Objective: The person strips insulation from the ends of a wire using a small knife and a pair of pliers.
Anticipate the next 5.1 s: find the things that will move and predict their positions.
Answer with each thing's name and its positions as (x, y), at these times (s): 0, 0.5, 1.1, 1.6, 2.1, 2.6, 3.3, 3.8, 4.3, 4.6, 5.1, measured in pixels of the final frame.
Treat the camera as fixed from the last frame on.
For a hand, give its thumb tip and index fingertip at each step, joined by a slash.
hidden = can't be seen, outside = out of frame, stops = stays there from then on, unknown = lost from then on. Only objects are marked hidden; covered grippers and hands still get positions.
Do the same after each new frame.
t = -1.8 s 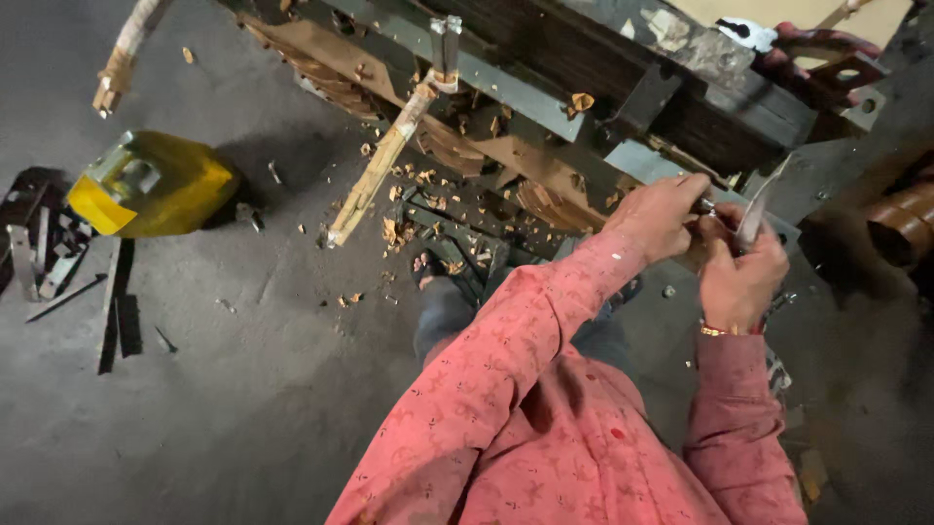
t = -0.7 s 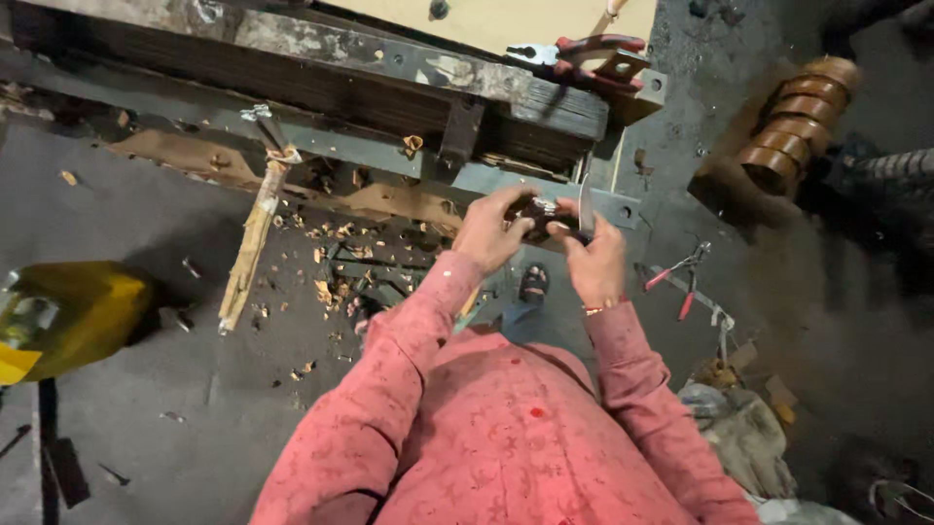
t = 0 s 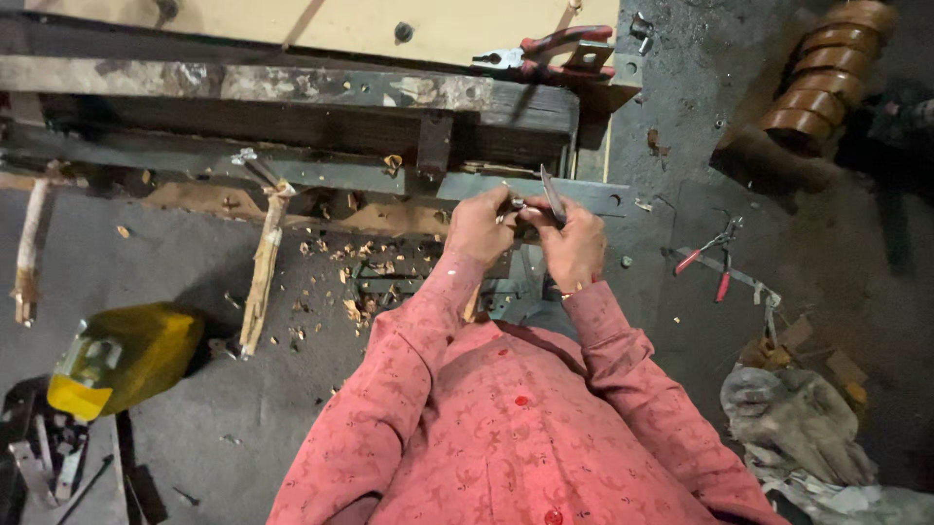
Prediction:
small knife with dark handle: (555, 204) (553, 206) (554, 205) (553, 193) (568, 239) (547, 217) (543, 215) (562, 218) (571, 232) (565, 236) (565, 228)
left hand: (516, 213)/(508, 202) (513, 218)/(510, 204) (506, 220)/(505, 209) (506, 222)/(505, 200) (492, 238)/(487, 217) (495, 229)/(494, 219) (495, 224)/(494, 218) (516, 228)/(514, 203) (521, 232)/(521, 184) (512, 234)/(527, 194) (519, 225)/(528, 180)
right hand: (524, 210)/(534, 198) (526, 208)/(533, 201) (528, 213)/(530, 204) (515, 208)/(521, 201) (535, 253)/(535, 236) (517, 229)/(525, 209) (520, 221)/(522, 208) (530, 217)/(536, 208) (540, 231)/(541, 217) (535, 238)/(533, 228) (535, 230)/(533, 226)

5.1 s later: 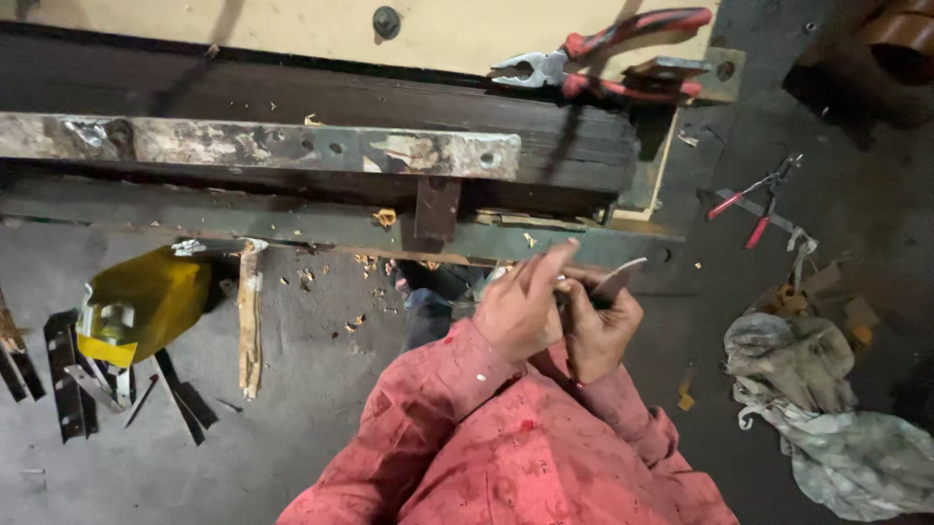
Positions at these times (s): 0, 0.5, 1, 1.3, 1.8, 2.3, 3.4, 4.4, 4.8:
small knife with dark handle: (609, 286) (609, 286) (611, 259) (595, 253) (573, 320) (575, 295) (579, 314) (570, 320) (577, 318)
left hand: (553, 289)/(570, 241) (550, 308)/(544, 289) (547, 284)/(525, 277) (538, 283)/(523, 277) (527, 332)/(518, 297) (519, 317)/(523, 299) (514, 284)/(515, 276) (525, 296)/(517, 295) (525, 302)/(519, 301)
right hand: (571, 283)/(569, 275) (567, 290)/(564, 272) (565, 267)/(563, 257) (547, 263)/(551, 251) (543, 323)/(546, 291) (542, 296)/(542, 284) (544, 308)/(553, 284) (540, 311)/(560, 317) (545, 312)/(558, 312)

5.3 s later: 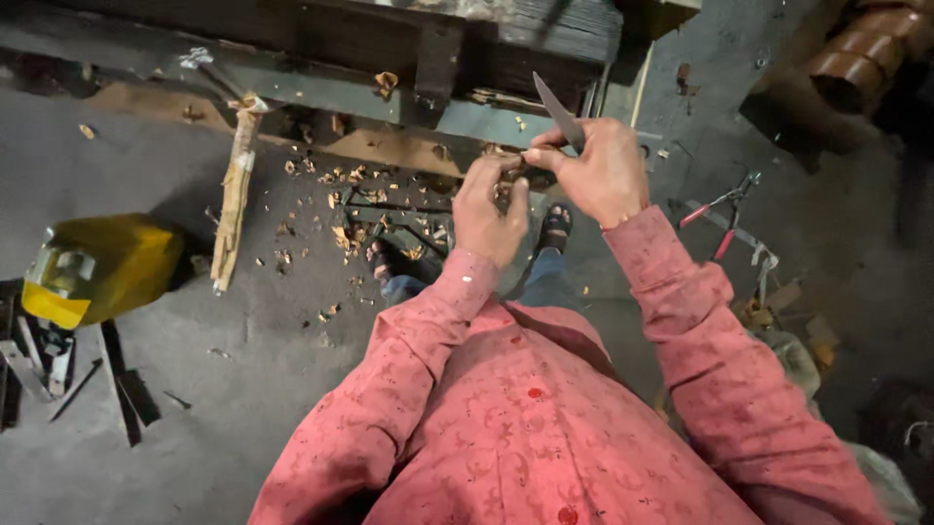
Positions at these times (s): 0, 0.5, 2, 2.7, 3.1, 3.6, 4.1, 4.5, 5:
small knife with dark handle: (566, 124) (563, 117) (570, 183) (554, 184) (550, 178) (536, 195) (594, 228) (585, 232) (574, 237)
left hand: (521, 183)/(516, 164) (523, 168)/(513, 160) (497, 185)/(501, 170) (445, 214)/(455, 202) (439, 212)/(448, 198) (487, 182)/(485, 174) (517, 178)/(513, 177) (508, 200)/(516, 199) (511, 219)/(518, 222)
right hand: (531, 156)/(542, 141) (531, 153)/(541, 144) (580, 192)/(584, 191) (562, 193)/(569, 191) (562, 192)/(571, 192) (542, 210)/(542, 208) (591, 238)/(599, 249) (583, 243)/(588, 254) (572, 252)/(573, 250)

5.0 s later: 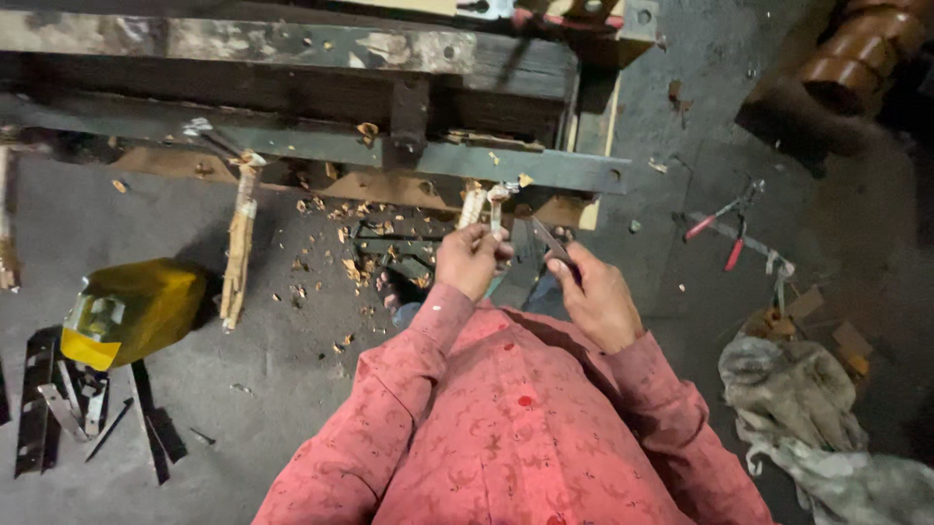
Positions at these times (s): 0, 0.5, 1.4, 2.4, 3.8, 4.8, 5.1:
small knife with dark handle: (556, 248) (566, 233) (530, 185) (517, 189) hidden (515, 185) (511, 200)
left hand: (499, 233)/(507, 235) (493, 186)/(494, 175) (473, 221)/(471, 189) (491, 228)/(490, 182) (456, 260)/(465, 245) (499, 208)/(494, 200) (500, 215)/(500, 204)
right hand: (554, 263)/(556, 260) (562, 250)/(570, 254) (558, 199)/(545, 188) (538, 212)/(526, 191) (528, 225)/(524, 231) (527, 201)/(531, 193) (524, 200)/(526, 191)

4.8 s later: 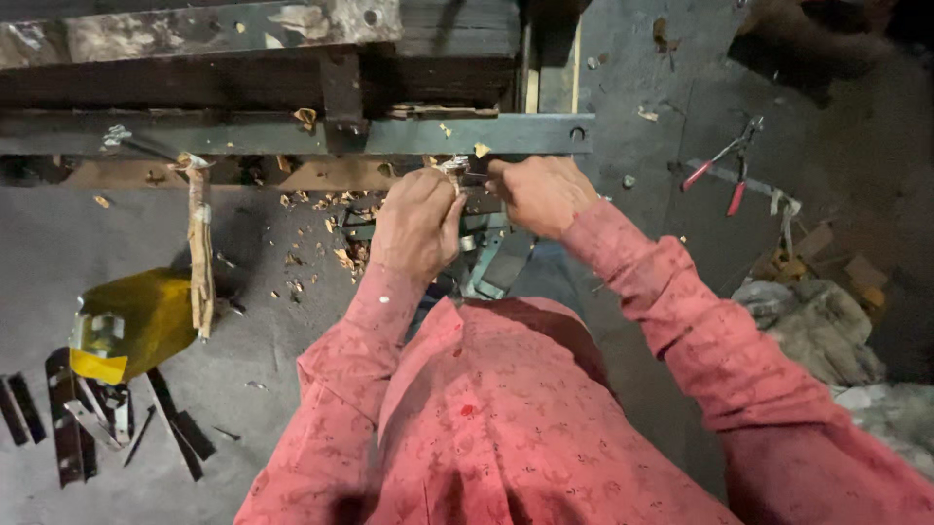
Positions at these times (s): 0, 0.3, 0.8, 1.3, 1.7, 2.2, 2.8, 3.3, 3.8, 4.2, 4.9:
small knife with dark handle: (482, 176) (480, 192) (492, 223) (504, 204) (513, 190) (539, 211) (534, 257) (531, 260) (491, 214) (499, 171) (528, 142)
left hand: (460, 205)/(454, 198) (463, 212)/(460, 200) (305, 284)/(300, 274) (332, 297)/(335, 291) (473, 227)/(445, 187) (476, 238)/(444, 185) (451, 204)/(441, 198) (441, 192)/(441, 187) (356, 286)/(356, 277) (377, 314)/(369, 298) (373, 309)/(371, 302)
right hand: (494, 192)/(500, 182) (492, 190)/(494, 180) (509, 235)/(519, 238) (486, 346)/(477, 341) (535, 216)/(533, 209) (548, 227)/(560, 231) (545, 271)/(552, 276) (540, 274)/(549, 277) (504, 218)/(508, 217) (495, 181)/(508, 171) (531, 147)/(541, 158)

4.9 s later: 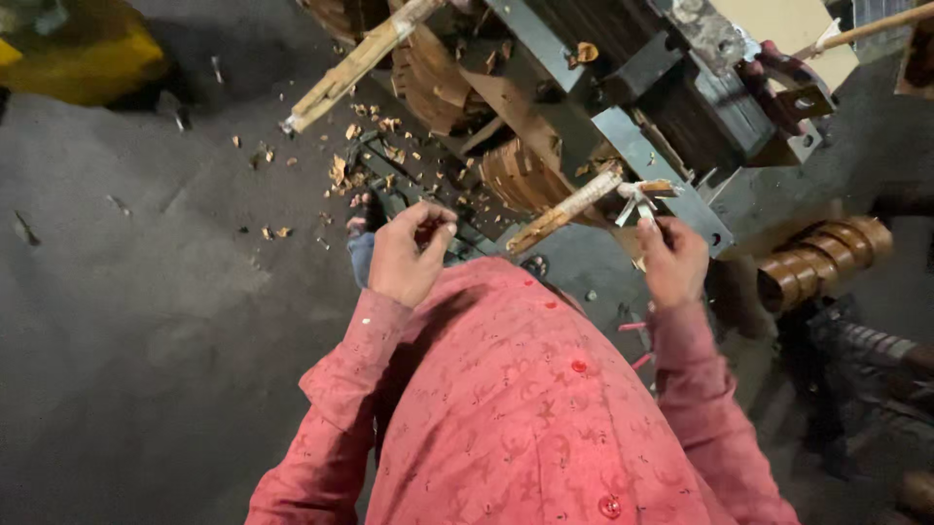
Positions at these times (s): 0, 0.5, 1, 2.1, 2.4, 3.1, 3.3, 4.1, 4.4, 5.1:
small knife with dark handle: (648, 217) (634, 268) (611, 261) (609, 238) (605, 234) (638, 260) (641, 291) (631, 250) (623, 233) (603, 326)
left hand: (449, 230)/(449, 223) (594, 214)/(592, 205) (611, 237)/(608, 239) (611, 217)/(616, 211) (607, 228)/(614, 220) (623, 252)/(637, 241) (609, 213)/(615, 202) (552, 218)/(559, 203) (481, 209)/(484, 200) (516, 274)/(518, 266)
right hand: (649, 222)/(644, 235) (626, 274)/(619, 270) (602, 268)/(582, 277) (590, 252)/(572, 242) (586, 260)/(569, 243) (604, 269)/(586, 264) (626, 299)/(604, 313) (635, 267)/(643, 260) (620, 255)/(617, 253) (611, 342)/(614, 332)

